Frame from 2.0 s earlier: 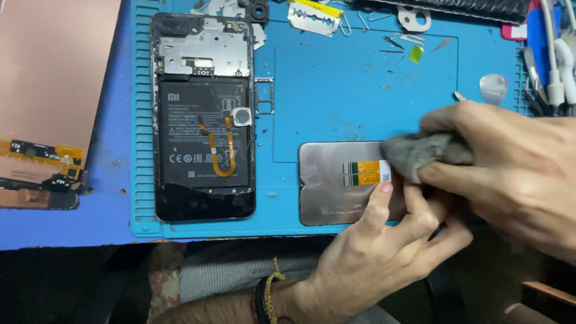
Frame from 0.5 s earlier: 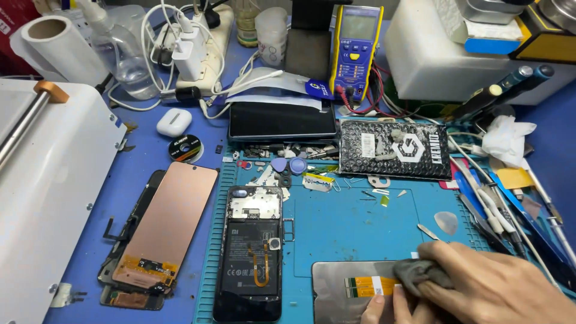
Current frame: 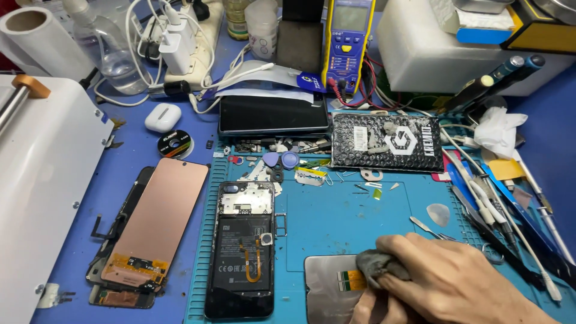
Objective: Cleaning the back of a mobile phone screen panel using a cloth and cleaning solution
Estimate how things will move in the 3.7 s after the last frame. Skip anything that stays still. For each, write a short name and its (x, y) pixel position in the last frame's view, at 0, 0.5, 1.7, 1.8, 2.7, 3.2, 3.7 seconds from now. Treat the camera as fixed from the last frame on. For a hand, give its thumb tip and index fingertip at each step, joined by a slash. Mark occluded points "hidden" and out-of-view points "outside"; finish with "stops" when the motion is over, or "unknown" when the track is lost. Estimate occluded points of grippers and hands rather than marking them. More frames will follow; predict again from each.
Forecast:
grey cleaning cloth: (380, 267) (414, 269) (423, 270) (405, 271) (380, 271) (415, 270) (370, 272)
silver-backed screen panel with orange flex cable: (360, 290) (378, 289) (370, 290) (366, 290) (363, 291) (374, 293) (364, 294)
left hand: (398, 295)/(418, 286) (397, 303)/(416, 290) (409, 318)/(419, 310) outside/(425, 318) outside/(438, 322) (410, 323)/(420, 316) outside
right hand: (386, 280)/(389, 270) (432, 290)/(428, 286) (425, 283)/(419, 259) (411, 276)/(407, 262) (395, 290)/(382, 273) (441, 279)/(420, 284) (381, 289)/(379, 285)

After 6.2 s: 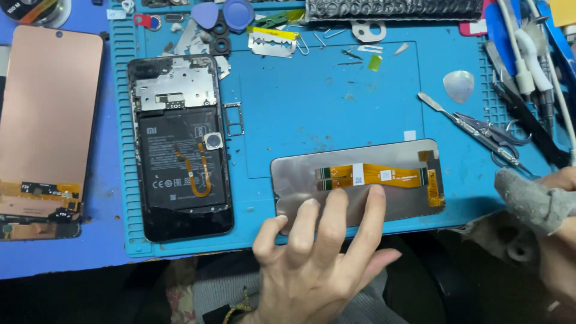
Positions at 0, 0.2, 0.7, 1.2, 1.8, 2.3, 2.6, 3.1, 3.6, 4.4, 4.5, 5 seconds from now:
grey cleaning cloth: (536, 202) (542, 215) (467, 205) (391, 177) (422, 177) (412, 171) (420, 174) (426, 194) (419, 173) (422, 176) (434, 204) (433, 211)
silver-backed screen panel with orange flex cable: (357, 186) (356, 188) (353, 188) (344, 191) (337, 192) (343, 191) (345, 189) (349, 190) (350, 189) (352, 189) stops
left hand: (405, 247)/(376, 194) (452, 266)/(423, 182) (439, 235)/(447, 183) (418, 296)/(422, 285) (352, 240)/(356, 219) (367, 235)/(369, 215) (370, 232)/(372, 214) (377, 229)/(375, 212) (374, 234)/(377, 214) (376, 231)/(379, 216) (371, 222)/(377, 217) (380, 229)/(382, 214)
right hand: (515, 195)/(523, 197) (514, 194)/(519, 201) (462, 219)/(440, 212) (418, 198)/(387, 186) (446, 207)/(410, 184) (427, 186)/(415, 175) (438, 192)/(412, 172) (434, 219)/(422, 201) (439, 191)/(423, 185) (442, 193)/(424, 183) (454, 242)/(425, 203) (454, 251)/(432, 211)

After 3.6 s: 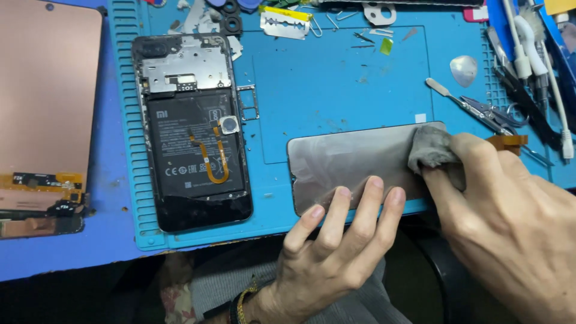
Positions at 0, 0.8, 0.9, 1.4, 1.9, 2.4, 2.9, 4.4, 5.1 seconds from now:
grey cleaning cloth: (434, 152) (435, 155) (447, 182) (446, 189) (424, 171) (404, 179) (395, 196) (388, 162) (398, 163)
left hand: (394, 211)/(399, 191) (395, 209)/(400, 192) (388, 201)/(399, 193) (397, 207)/(402, 191) (380, 193)/(396, 193) (370, 223)/(379, 226) (365, 237)/(368, 229) (357, 249)/(357, 241) (362, 238)/(372, 217)
right hand: (454, 168)/(437, 164) (457, 170)/(437, 162) (467, 218)/(439, 181) (468, 226)/(445, 189) (454, 201)/(428, 178) (437, 207)/(408, 192) (434, 232)/(396, 206) (403, 186)/(384, 171) (430, 183)/(393, 181)

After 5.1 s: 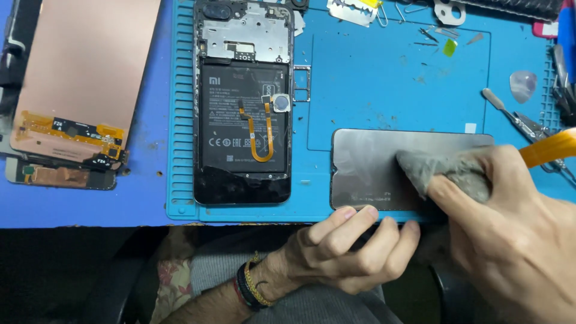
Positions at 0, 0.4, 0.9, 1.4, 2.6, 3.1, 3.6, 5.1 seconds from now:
grey cleaning cloth: (443, 174) (445, 183) (448, 185) (447, 183) (451, 185) (449, 187) (447, 210) (369, 175)
silver-backed screen panel with orange flex cable: (412, 171) (411, 174) (414, 175) (412, 174) (414, 175) (418, 174) (418, 174) (433, 170)
left hand: (406, 247)/(418, 227) (409, 241)/(414, 224) (411, 239)/(417, 225) (413, 236)/(423, 209) (416, 235)/(428, 212) (417, 240)/(430, 211) (417, 242)/(425, 218) (340, 252)/(348, 211)
right hand: (475, 199)/(436, 192) (463, 208)/(431, 199) (461, 201)/(439, 205) (463, 203)/(442, 204) (478, 213)/(448, 206) (462, 210)/(441, 202) (467, 243)/(443, 230) (390, 200)/(383, 200)

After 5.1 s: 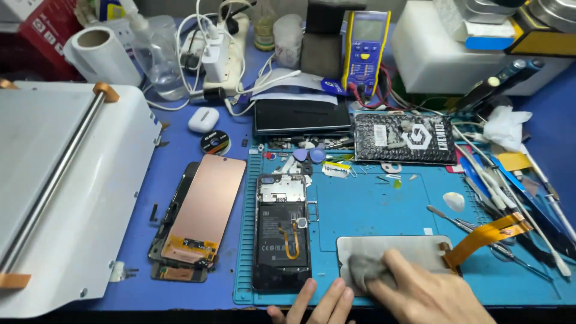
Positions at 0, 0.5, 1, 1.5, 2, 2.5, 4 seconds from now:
grey cleaning cloth: (367, 271) (360, 273) (368, 290) (355, 249) (372, 293) (374, 263) (571, 217)
white tissue wipe: (506, 126) (506, 126) (506, 126) (506, 126) (506, 126) (506, 126) (552, 161)
left hand: (349, 321)/(352, 294) (340, 319)/(343, 296) outside/(330, 296) outside/(347, 302) outside/(350, 303) outside/(350, 304) outside/(360, 317)
right hand: (385, 289)/(381, 290) (381, 285)/(379, 285) (386, 302)/(383, 305) (375, 280)/(371, 277) (384, 315)/(384, 313) (385, 291)/(380, 283) (503, 209)/(492, 195)

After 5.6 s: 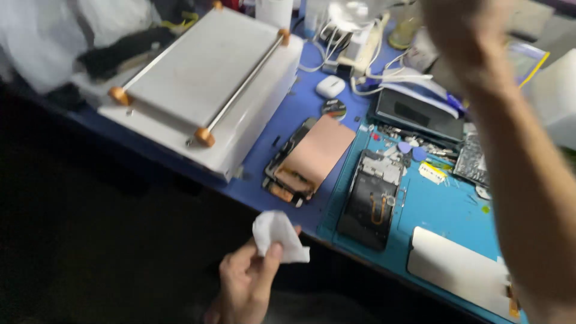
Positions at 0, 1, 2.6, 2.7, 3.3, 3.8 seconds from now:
white tissue wipe: (278, 238) (248, 283) hidden (333, 281) outside (489, 254)
clear spray bottle: hidden outside (322, 28) (322, 28) hidden hidden
left hand: (278, 246)/(289, 229) (245, 296)/(243, 258) unknown

